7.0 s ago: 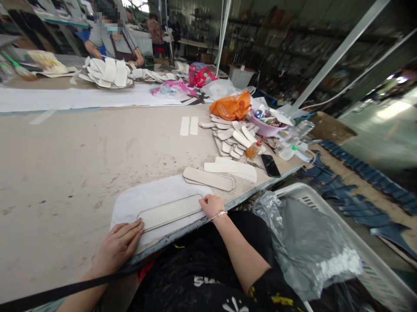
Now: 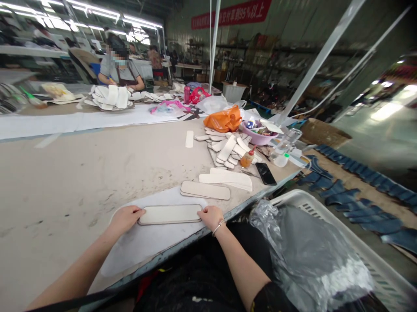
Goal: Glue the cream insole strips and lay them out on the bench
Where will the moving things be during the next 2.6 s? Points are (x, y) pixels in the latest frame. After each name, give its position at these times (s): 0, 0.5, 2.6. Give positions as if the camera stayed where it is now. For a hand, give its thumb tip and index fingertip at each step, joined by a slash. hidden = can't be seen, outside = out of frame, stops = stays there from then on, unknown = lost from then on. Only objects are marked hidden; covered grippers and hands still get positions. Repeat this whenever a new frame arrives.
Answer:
left hand: (144, 210)/(141, 218) (144, 211)/(141, 218) (140, 226)/(146, 220)
right hand: (200, 212)/(201, 217) (200, 213)/(201, 218) (192, 208)/(198, 201)

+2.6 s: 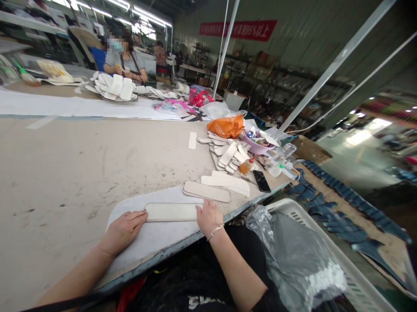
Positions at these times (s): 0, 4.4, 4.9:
cream insole strip: (172, 211) (222, 155) (222, 155)
cream insole strip: (225, 183) (175, 199) (163, 223)
right hand: (197, 207)/(202, 201) (213, 195)/(209, 200) (199, 220)/(199, 224)

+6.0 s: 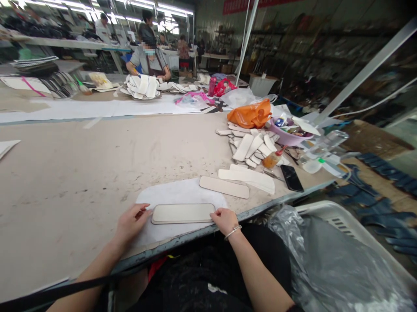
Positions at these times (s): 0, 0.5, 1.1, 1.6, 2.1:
left hand: (150, 210)/(149, 206) (152, 227)/(158, 219) (152, 225)/(157, 219) (152, 228)/(157, 220) (150, 225)/(153, 217)
right hand: (213, 214)/(214, 219) (213, 214)/(214, 219) (213, 214)/(216, 219) (152, 235)/(158, 210) (203, 224)/(210, 204)

